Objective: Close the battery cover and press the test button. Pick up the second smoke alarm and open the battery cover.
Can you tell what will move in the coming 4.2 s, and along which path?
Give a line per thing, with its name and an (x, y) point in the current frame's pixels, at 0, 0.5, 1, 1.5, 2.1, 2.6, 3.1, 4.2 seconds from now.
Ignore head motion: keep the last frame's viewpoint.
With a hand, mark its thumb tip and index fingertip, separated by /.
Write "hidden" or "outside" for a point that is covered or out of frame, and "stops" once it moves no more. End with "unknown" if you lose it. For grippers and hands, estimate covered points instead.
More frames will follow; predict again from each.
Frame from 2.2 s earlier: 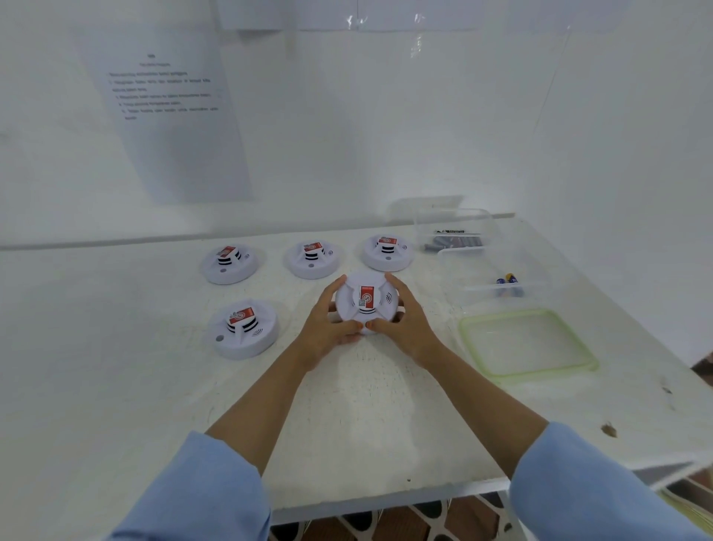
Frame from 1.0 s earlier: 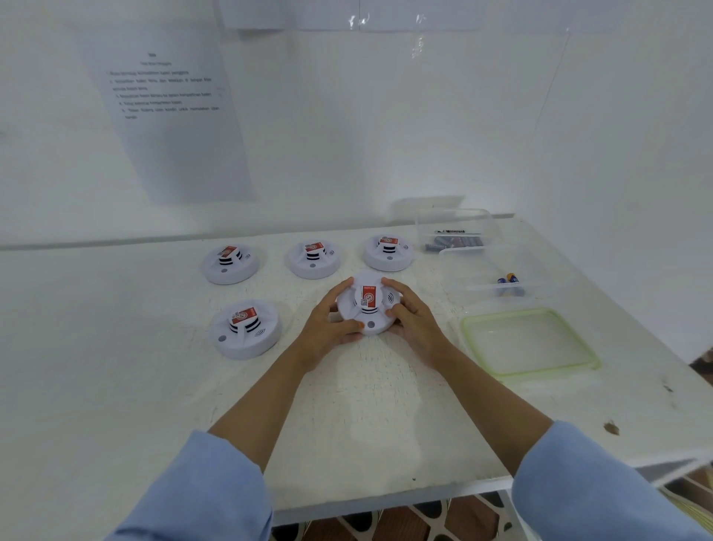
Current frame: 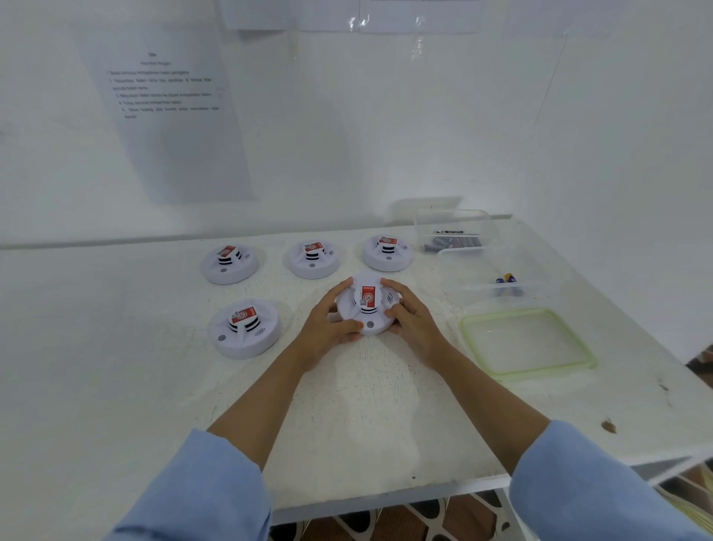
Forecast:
white smoke alarm: (387, 251) (387, 251) (387, 251) (387, 251) (387, 251) (387, 249) (389, 250) (494, 208)
left hand: (364, 324)/(353, 281) (365, 322)/(353, 281) (364, 322)/(351, 282) (365, 320)/(352, 283) (366, 303)/(356, 277) (378, 272)/(367, 241) (404, 260)/(377, 234) (510, 243)/(489, 192)
right hand: (383, 307)/(379, 282) (384, 307)/(378, 282) (386, 305)/(379, 282) (386, 310)/(380, 285) (386, 297)/(384, 278) (399, 248)/(402, 238) (405, 249)/(403, 238) (497, 227)/(493, 191)

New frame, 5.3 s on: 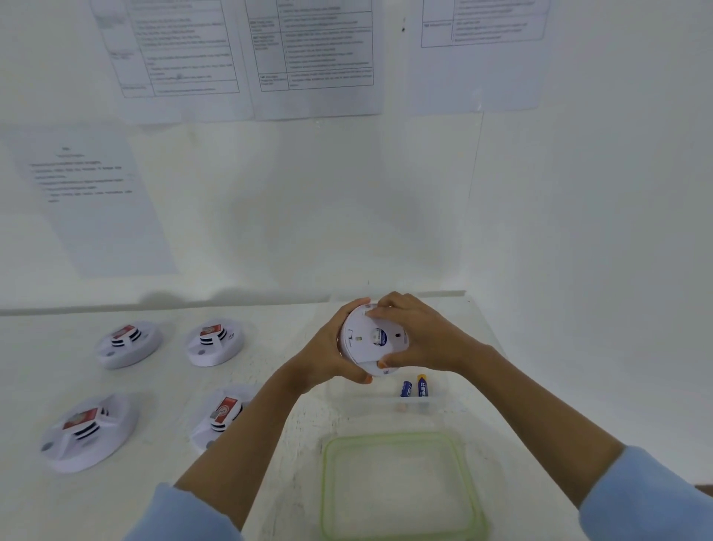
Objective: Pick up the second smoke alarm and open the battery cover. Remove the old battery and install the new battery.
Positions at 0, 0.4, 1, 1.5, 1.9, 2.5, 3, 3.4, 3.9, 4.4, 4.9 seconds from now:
white smoke alarm: (372, 338) (371, 334) (335, 333) (330, 372) (333, 377) (330, 333) (324, 334) (309, 322) (316, 323) (323, 324) (332, 327)
white battery cover plate: (377, 337) (376, 331) (391, 399) (409, 484) stops
blue and yellow AA battery: hidden hidden (347, 331) (344, 369) (349, 377) (343, 353) (338, 336) (353, 384) (342, 387) stops
blue and yellow AA battery: hidden hidden (356, 332) (356, 370) (361, 374) (354, 350) (349, 333) (329, 321) (336, 323) (344, 326) (354, 327)
left hand: (370, 382)/(374, 309) (372, 378)/(368, 306) (340, 380)/(331, 304) (340, 421)/(324, 335) (343, 428)/(332, 340) (335, 374)/(331, 310) (332, 374)/(325, 310) (319, 360)/(304, 297) (327, 362)/(311, 297) (335, 366)/(320, 299) (342, 368)/(329, 301)
right hand: (376, 360)/(363, 309) (372, 357)/(364, 304) (394, 435)/(378, 376) (388, 432)/(385, 405) (347, 386)/(339, 354) (347, 344)/(346, 339) (336, 354)/(332, 326) (354, 397)/(356, 380) (341, 326)/(337, 303) (343, 346)/(344, 313) (352, 346)/(356, 315)

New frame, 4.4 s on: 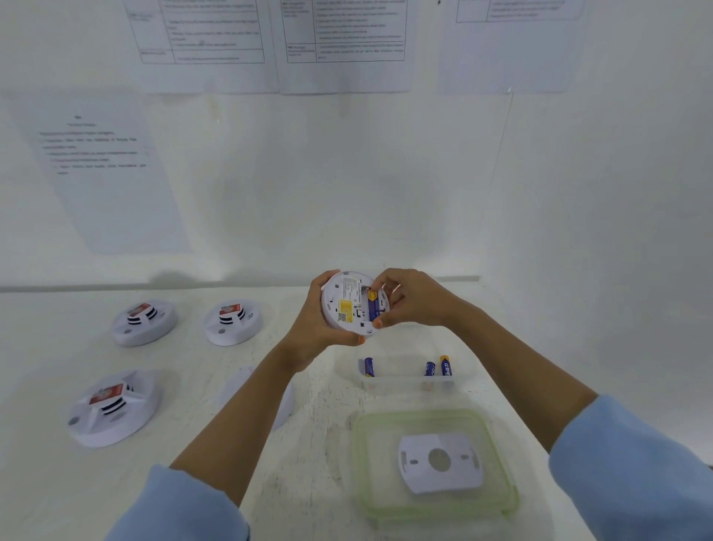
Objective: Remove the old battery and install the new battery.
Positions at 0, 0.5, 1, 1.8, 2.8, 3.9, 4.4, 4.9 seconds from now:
white smoke alarm: (354, 303) (362, 306) (349, 295) (332, 270) (333, 280) (350, 289) (355, 286) (350, 281)
blue and yellow AA battery: (373, 306) (383, 307) (393, 302) (378, 366) stops
black AA battery: hidden hidden hidden hidden hidden (366, 288) (367, 272) (360, 279)
left hand: (365, 345)/(349, 278) (373, 347)/(356, 281) (359, 334)/(340, 270) (340, 300)/(322, 250) (341, 310)/(327, 260) (359, 322)/(344, 271) (364, 319)/(348, 266) (359, 317)/(345, 258)
right hand: (372, 326)/(372, 293) (381, 326)/(385, 295) (386, 301)/(399, 289) (395, 294)/(368, 299) (383, 295)/(355, 304) (367, 305)/(365, 277) (364, 272)/(364, 253) (366, 290)/(359, 272)

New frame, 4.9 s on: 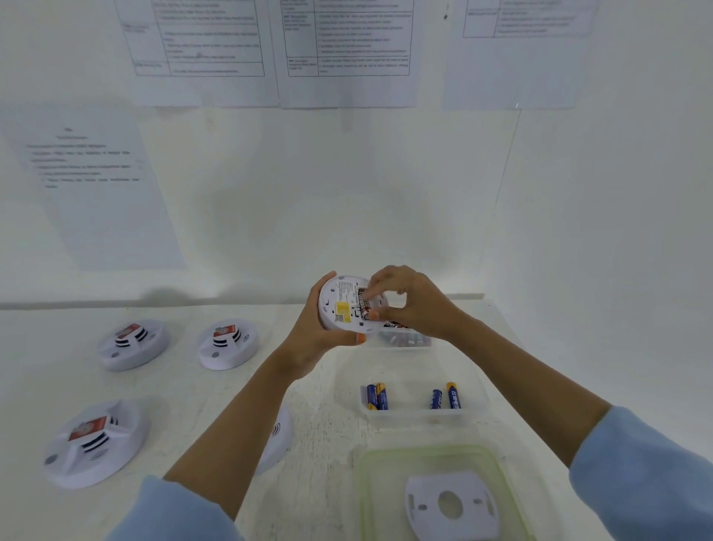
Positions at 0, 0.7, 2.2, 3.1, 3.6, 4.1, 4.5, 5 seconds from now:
white smoke alarm: (352, 305) (342, 295) (355, 305) (351, 299) (352, 352) (363, 422) (352, 435) (348, 416)
white battery cover plate: (450, 505) (450, 505) (450, 505) (450, 505) (450, 505) (439, 496) (435, 486) (462, 429)
black AA battery: (363, 302) (353, 292) (365, 302) (363, 296) (365, 353) (378, 421) (367, 435) (363, 415)
black AA battery: hidden hidden (378, 291) (372, 297) (376, 355) (392, 423) (381, 436) (377, 416)
left hand: (362, 344)/(347, 280) (354, 334)/(337, 272) (365, 351)/(350, 278) (367, 344)/(343, 273) (360, 408)/(342, 319) (378, 500)/(347, 378) (369, 517)/(336, 386) (364, 491)/(334, 370)
right hand: (369, 314)/(361, 294) (383, 299)/(374, 286) (373, 297)/(366, 280) (371, 291)/(366, 281) (405, 391)/(397, 345) (454, 538)/(428, 456) (444, 530)/(419, 453) (472, 478)/(456, 416)

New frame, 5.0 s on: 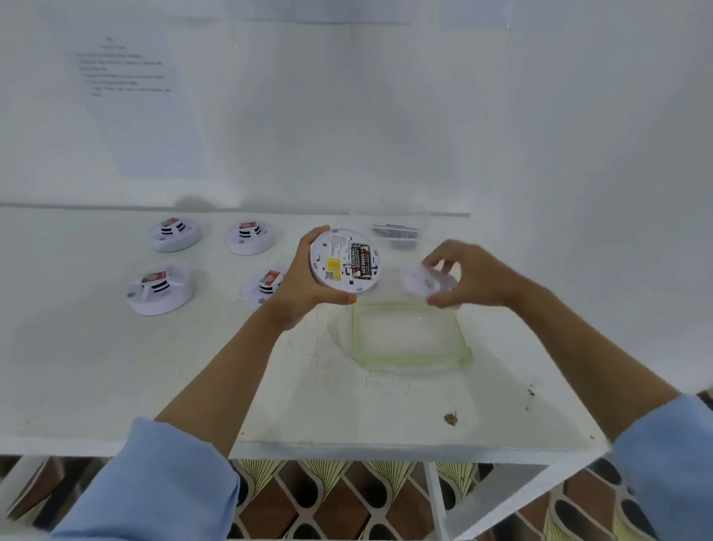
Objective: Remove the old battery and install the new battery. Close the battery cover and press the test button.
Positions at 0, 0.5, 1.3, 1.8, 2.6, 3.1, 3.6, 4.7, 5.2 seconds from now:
white smoke alarm: (344, 261) (361, 214) (364, 209) (336, 213) (288, 222) (315, 228) stops
white battery cover plate: (428, 281) (365, 213) (365, 206) hidden hidden hidden hidden hidden hidden
left hand: (353, 304)/(335, 234) (369, 257)/(360, 192) (370, 244)/(360, 188) (350, 242)/(331, 174) (288, 236)/(287, 207) (308, 241)/(308, 213) (308, 242)/(309, 215) (306, 240)/(309, 215) (307, 235)/(310, 215)
right hand: (429, 305)/(424, 270) (364, 233)/(360, 197) (364, 223)/(357, 192) (326, 223)/(338, 182) (283, 239)/(288, 205) (317, 239)/(331, 221) (305, 239)/(323, 216) (323, 242)/(325, 217) (324, 241)/(324, 217)

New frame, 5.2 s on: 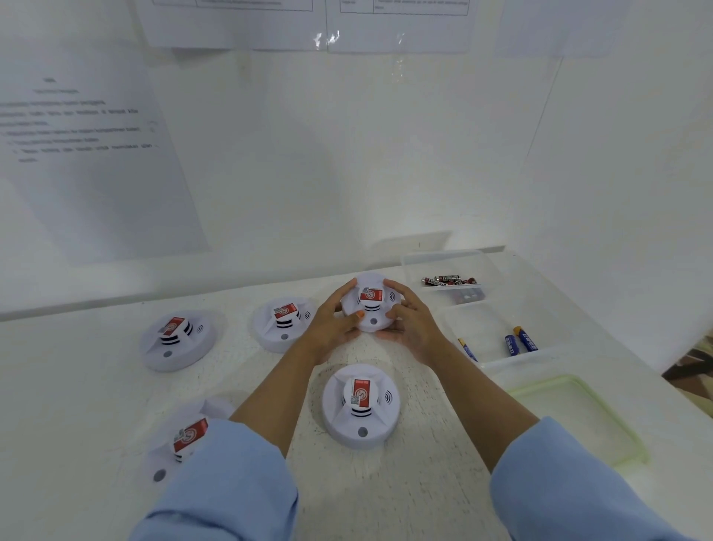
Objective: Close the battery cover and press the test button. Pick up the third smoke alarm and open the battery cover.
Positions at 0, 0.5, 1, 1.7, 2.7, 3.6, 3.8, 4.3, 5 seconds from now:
white smoke alarm: (283, 323) (283, 323) (283, 323) (283, 323) (283, 323) (288, 322) (292, 321) (332, 274) (469, 283)
left hand: (365, 312)/(358, 282) (365, 312)/(356, 283) (364, 310)/(358, 282) (365, 311)/(358, 282) (368, 313)/(358, 286) (293, 355)/(267, 297) (288, 351)/(271, 299) (347, 319)/(323, 241) (487, 331)/(462, 249)
right hand: (387, 314)/(379, 284) (387, 313)/(379, 284) (387, 313)/(380, 284) (386, 314)/(380, 284) (388, 319)/(382, 288) (288, 355)/(301, 291) (287, 351)/(307, 294) (335, 304)/(330, 240) (488, 284)/(473, 265)

